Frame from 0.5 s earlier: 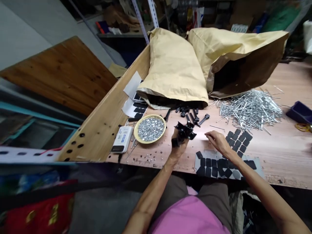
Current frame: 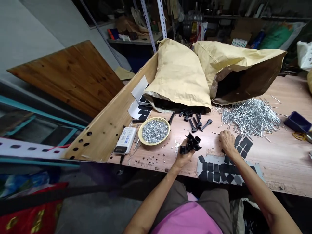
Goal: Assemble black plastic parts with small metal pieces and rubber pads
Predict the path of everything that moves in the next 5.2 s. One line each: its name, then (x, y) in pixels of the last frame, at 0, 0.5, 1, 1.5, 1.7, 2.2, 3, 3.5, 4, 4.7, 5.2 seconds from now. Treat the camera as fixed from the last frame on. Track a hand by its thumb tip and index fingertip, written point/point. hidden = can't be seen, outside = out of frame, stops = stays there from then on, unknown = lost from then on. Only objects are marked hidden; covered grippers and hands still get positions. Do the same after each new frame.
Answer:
bunch of black plastic parts: hidden (201, 145) (208, 145) (212, 146) (213, 145) (206, 140) (204, 136) (208, 139) (203, 133) (207, 137) (212, 141)
thin metal rod: (216, 133) (212, 134) (218, 140) (218, 137) hidden hidden hidden hidden hidden hidden hidden
thin metal rod: hidden hidden hidden hidden hidden (225, 125) (220, 130) (221, 136) hidden hidden hidden
thin metal rod: hidden hidden hidden hidden hidden hidden hidden hidden (242, 130) (236, 133) (218, 138)
right hand: (224, 135)/(220, 136) (220, 132)/(217, 133) (225, 132)/(224, 133) (218, 135)/(215, 134) (218, 132)/(210, 134) (228, 122)/(226, 121) (227, 127)/(232, 121) (228, 133)/(230, 128) (243, 130)/(240, 133) (237, 129)/(237, 120) (222, 137)/(219, 134)

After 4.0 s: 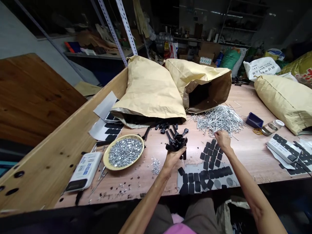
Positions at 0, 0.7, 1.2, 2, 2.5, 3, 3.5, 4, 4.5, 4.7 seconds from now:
bunch of black plastic parts: (176, 144) (182, 146) (186, 149) (175, 146) (188, 148) (186, 152) (188, 143) (190, 146) hidden hidden
black plastic stem with metal rod: hidden hidden hidden hidden hidden hidden hidden hidden (175, 145) (174, 155)
thin metal rod: (214, 133) (207, 137) (188, 146) hidden hidden hidden hidden hidden hidden hidden
thin metal rod: hidden hidden hidden (213, 132) (188, 146) (184, 149) hidden hidden hidden hidden
left hand: (188, 149)/(186, 144) (191, 150)/(188, 145) (195, 155)/(194, 151) (186, 149)/(184, 149) (191, 155)/(190, 153) (191, 154)/(189, 151) (192, 141)/(192, 142) (190, 141)/(188, 147) (177, 135)/(179, 139) (173, 141)/(179, 145)
right hand: (214, 133)/(213, 136) (207, 134)/(205, 126) (190, 144)/(189, 142) (215, 136)/(212, 138) (190, 141)/(193, 127) (185, 146)/(184, 144) (190, 147)/(183, 144) (185, 148)/(188, 147) (187, 148)/(186, 143) (183, 166)/(180, 165)

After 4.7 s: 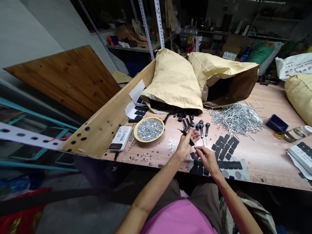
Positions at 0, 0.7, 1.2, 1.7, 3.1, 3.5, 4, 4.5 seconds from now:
black plastic stem with metal rod: (191, 138) (165, 182) (159, 179) (167, 168) (183, 170) (185, 170) (188, 166) (197, 166)
left hand: (192, 126)/(196, 131) (176, 161)/(179, 162) (167, 154)/(171, 157) (175, 153)/(179, 149) (190, 168)/(195, 169) (190, 168)/(195, 170) (192, 166)/(197, 163) (200, 166)/(205, 165)
right hand: (197, 149)/(194, 149) (183, 145)/(180, 146) (175, 140)/(174, 141) (177, 145)/(181, 143) (191, 164)/(189, 166) (192, 167)/(191, 168) (195, 161)/(195, 163) (204, 156)/(205, 167)

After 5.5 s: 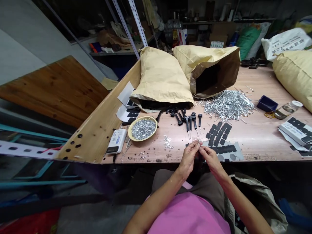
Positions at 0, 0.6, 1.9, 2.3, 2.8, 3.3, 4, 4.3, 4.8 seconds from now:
black plastic stem with metal rod: (200, 156) (246, 136) (242, 137) (242, 141) hidden hidden hidden hidden hidden
black plastic stem with metal rod: (200, 120) (200, 120) (200, 120) (200, 120) (200, 120) (198, 119) (163, 162) (160, 156) (169, 151)
left hand: (201, 144)/(200, 143) (189, 147)/(188, 140) (188, 146)/(184, 140) (188, 147)/(184, 140) (189, 139)/(188, 135) (186, 147)/(190, 143) (167, 151)/(172, 152) (160, 146)/(164, 144) (170, 142)/(174, 139)
right hand: (198, 148)/(195, 152) (233, 129)/(231, 133) (228, 131)/(226, 136) (227, 137)/(227, 141) (243, 173)/(239, 172) (202, 126)/(203, 128) (173, 135)/(173, 137) (171, 137)/(170, 139) (174, 136)/(174, 137)

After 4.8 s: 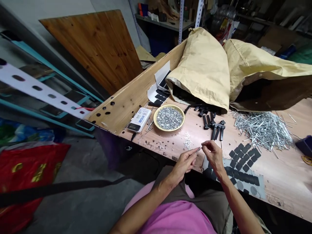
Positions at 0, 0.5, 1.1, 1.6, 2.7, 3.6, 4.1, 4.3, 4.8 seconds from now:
black plastic stem with metal rod: (191, 158) (205, 166) (222, 180) (226, 181) (226, 177) (242, 184) (264, 164) (257, 173) (263, 172)
left hand: (200, 152)/(199, 147) (216, 163)/(214, 156) (227, 180)/(226, 176) (224, 181)/(229, 179) (229, 176)/(232, 175) (244, 174)/(239, 171) (210, 161)/(208, 153) (207, 163)/(205, 155) (208, 162)/(206, 154)
right hand: (204, 145)/(202, 146) (218, 158)/(216, 156) (232, 178)/(224, 174) (238, 186)/(228, 181) (247, 177)/(235, 171) (237, 174)/(228, 173) (256, 157)/(250, 157) (248, 162)/(241, 162) (248, 159)/(244, 162)

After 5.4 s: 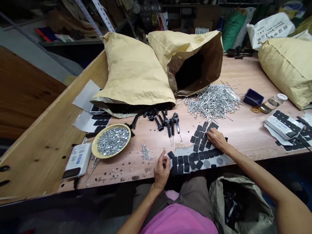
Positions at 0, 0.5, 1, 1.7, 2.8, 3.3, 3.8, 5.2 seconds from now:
black plastic stem with metal rod: (177, 124) (177, 124) (177, 123) (139, 177) (143, 171) (151, 172) (157, 173) (174, 171)
left hand: (168, 159)/(166, 151) (167, 159)/(166, 151) (164, 158)/(167, 150) (143, 171)/(148, 168) (142, 166)/(155, 156) (152, 170)/(163, 161) (161, 172)/(168, 169) (177, 172)/(186, 164)
right hand: (207, 134)/(207, 138) (239, 183)/(238, 178) (181, 132)/(182, 133) (149, 153)/(154, 155) (148, 156)/(154, 153) (156, 163)/(159, 161) (162, 168)/(163, 169) (180, 166)/(180, 166)

